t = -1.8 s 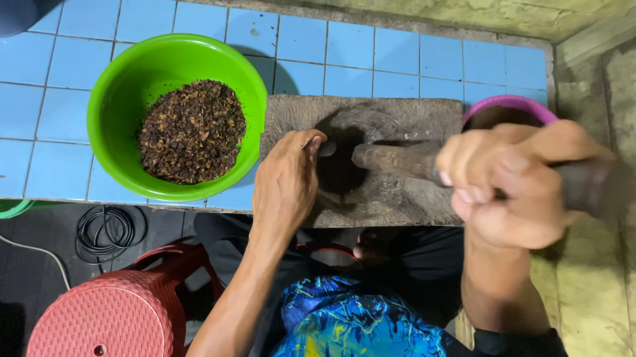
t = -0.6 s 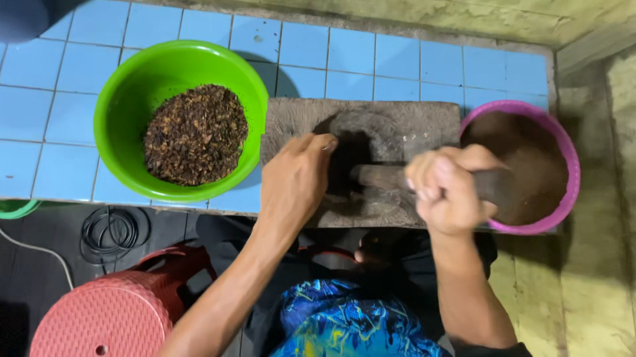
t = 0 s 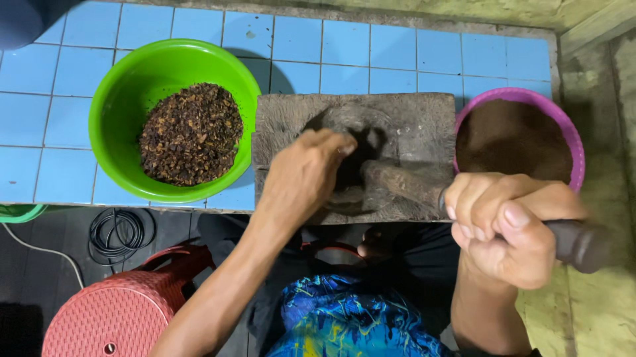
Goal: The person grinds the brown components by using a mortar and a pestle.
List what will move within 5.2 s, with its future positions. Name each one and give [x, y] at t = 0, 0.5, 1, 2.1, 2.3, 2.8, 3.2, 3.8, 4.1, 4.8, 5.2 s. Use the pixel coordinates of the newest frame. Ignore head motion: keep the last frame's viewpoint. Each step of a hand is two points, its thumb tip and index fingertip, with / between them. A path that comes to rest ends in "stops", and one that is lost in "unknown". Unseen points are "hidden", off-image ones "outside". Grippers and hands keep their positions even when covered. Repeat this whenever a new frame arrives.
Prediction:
dark wooden pestle: [439, 196] [412, 162] [388, 162] [354, 142] [363, 158] [349, 157] [388, 155] [397, 177] [391, 158] [402, 158] [387, 163]
small metal spoon: [346, 148] [309, 151] [294, 150] [287, 148] [289, 153] [285, 149] [288, 148] [329, 156] [292, 155] [303, 149] [297, 154]
left hand: [339, 147]/[350, 145] [312, 146]/[320, 142] [301, 148]/[314, 141] [294, 146]/[307, 138] [297, 147]/[309, 138] [294, 146]/[307, 137] [292, 145]/[305, 137] [330, 155]/[333, 153] [298, 152]/[311, 144] [302, 155]/[320, 145] [303, 154]/[314, 145]
right hand: [510, 212]/[504, 238] [456, 141]/[458, 177] [413, 125]/[415, 154] [334, 96]/[353, 123] [360, 117]/[372, 145] [332, 120]/[349, 153] [427, 124]/[440, 164] [413, 155]/[423, 182] [403, 134]/[417, 158] [428, 134]/[438, 162] [404, 129]/[415, 158]

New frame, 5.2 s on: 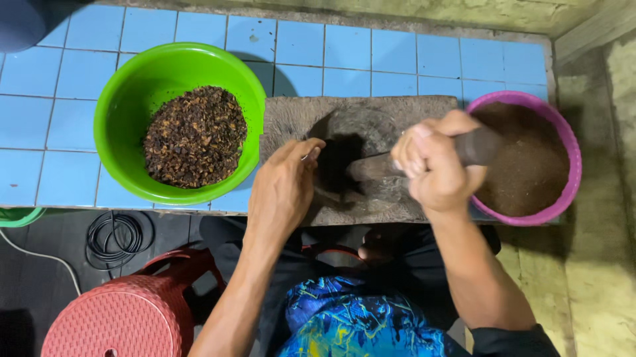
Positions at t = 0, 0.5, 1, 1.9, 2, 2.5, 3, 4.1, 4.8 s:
dark wooden pestle: [399, 163] [367, 149] [384, 148] [362, 156] [367, 162] [394, 174] [394, 190] [431, 157] [413, 161]
small metal spoon: [308, 155] [295, 153] [299, 148] [293, 153] [294, 153] [315, 141] [340, 131] [301, 145] [300, 147]
left hand: [314, 155]/[325, 146] [302, 147]/[315, 139] [299, 151]/[310, 141] [301, 149]/[313, 138] [301, 150]/[312, 141] [317, 143]/[326, 138] [336, 133]/[342, 136] [299, 149]/[313, 139] [302, 147]/[315, 139]
right hand: [417, 129]/[427, 157] [357, 117]/[372, 145] [418, 121]/[418, 159] [353, 129]/[368, 159] [359, 136]/[375, 166] [421, 157]/[428, 184] [410, 186]/[418, 209] [444, 180]/[499, 183] [460, 130]/[466, 164]

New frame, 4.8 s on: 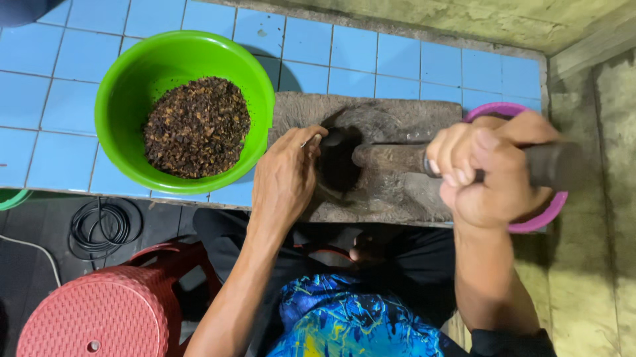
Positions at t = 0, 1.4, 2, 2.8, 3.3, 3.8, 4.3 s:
dark wooden pestle: [427, 160] [426, 189] [425, 181] [426, 179] [443, 178] [388, 147] [431, 160]
small metal spoon: [312, 142] [324, 140] [345, 163] [346, 146] [342, 146] [317, 140] [314, 144]
left hand: [315, 142]/[327, 135] [330, 138]/[337, 132] [336, 171]/[342, 169] [340, 149]/[356, 142] [337, 148]/[346, 148] [323, 142]/[336, 138] [313, 145]/[325, 138]
right hand: [476, 132]/[479, 164] [470, 182]/[473, 210] [442, 177]/[447, 196] [446, 180]/[452, 203] [482, 183]/[473, 214] [377, 116]/[391, 143] [486, 125]/[491, 164]

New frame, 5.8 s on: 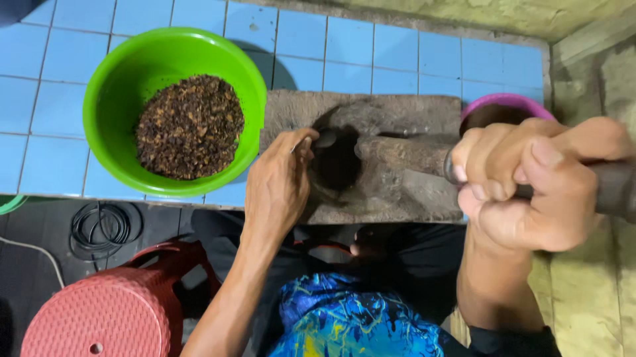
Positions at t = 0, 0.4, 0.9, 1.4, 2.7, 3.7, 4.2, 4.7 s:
dark wooden pestle: [447, 163] [400, 160] [421, 177] [410, 198] [430, 150] [383, 152] [440, 152] [397, 167]
small metal spoon: [312, 143] [305, 143] [330, 164] [345, 130] [313, 148] stops
left hand: [304, 145]/[317, 138] [311, 144]/[321, 138] [327, 175]/[341, 167] [335, 138]/[349, 131] [310, 152]/[321, 138] [316, 146]/[323, 142] stops
right hand: [505, 156]/[529, 182] [410, 133]/[416, 159] [439, 165]/[439, 190] [426, 205]/[427, 234] [438, 174]/[463, 173] [372, 120]/[385, 150] [450, 181]/[496, 178] [426, 144]/[433, 169]

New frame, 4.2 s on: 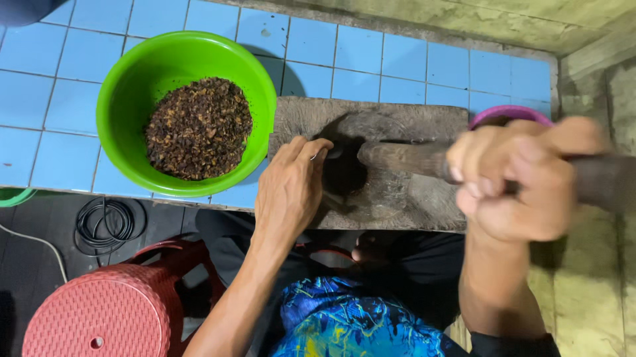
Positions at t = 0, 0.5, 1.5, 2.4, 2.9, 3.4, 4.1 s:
dark wooden pestle: [447, 163] [405, 176] [421, 194] [433, 206] [449, 212] [444, 172] [458, 167]
small metal spoon: [322, 154] [319, 155] [343, 161] [349, 179] [343, 161] [330, 151] [326, 154]
left hand: [322, 155]/[328, 145] [327, 155]/[332, 147] [343, 166]/[343, 164] [338, 187]/[350, 175] [337, 165]/[349, 153] [325, 156]/[334, 143] [322, 149]/[328, 148]
right hand: [456, 191]/[503, 191] [434, 154]/[440, 178] [450, 199]/[447, 219] [483, 214]/[476, 229] [522, 240]/[507, 249] [526, 154]/[508, 185] [555, 147]/[550, 177]

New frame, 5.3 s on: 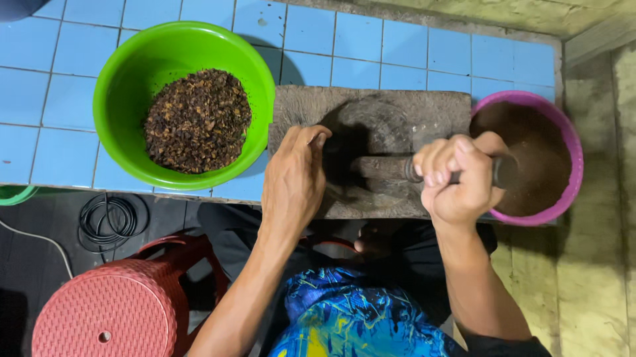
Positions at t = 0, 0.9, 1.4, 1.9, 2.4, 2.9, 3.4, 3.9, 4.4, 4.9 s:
dark wooden pestle: [413, 169] [451, 172] [445, 199] [462, 168] [416, 155] [418, 160] [404, 154] [399, 140] [455, 156] [423, 174]
small metal spoon: [318, 140] [329, 142] [361, 129] [356, 142] [329, 132] [329, 131] [325, 128] [313, 128] [326, 133] [338, 146]
left hand: [319, 136]/[325, 136] [321, 139]/[329, 137] [355, 137]/[355, 141] [335, 154]/[358, 138] [329, 130]/[338, 126] [325, 129]/[334, 128] [332, 122]/[338, 123] [323, 124]/[335, 120] [326, 134]/[337, 118] [342, 143]/[346, 135]
right hand: [464, 141]/[457, 171] [516, 175]/[507, 196] [506, 210]/[510, 225] [489, 178]/[539, 185] [440, 121]/[442, 151] [438, 130]/[445, 171] [418, 128]/[436, 154] [393, 101]/[404, 134] [543, 119]/[538, 153] [467, 156]/[461, 185]

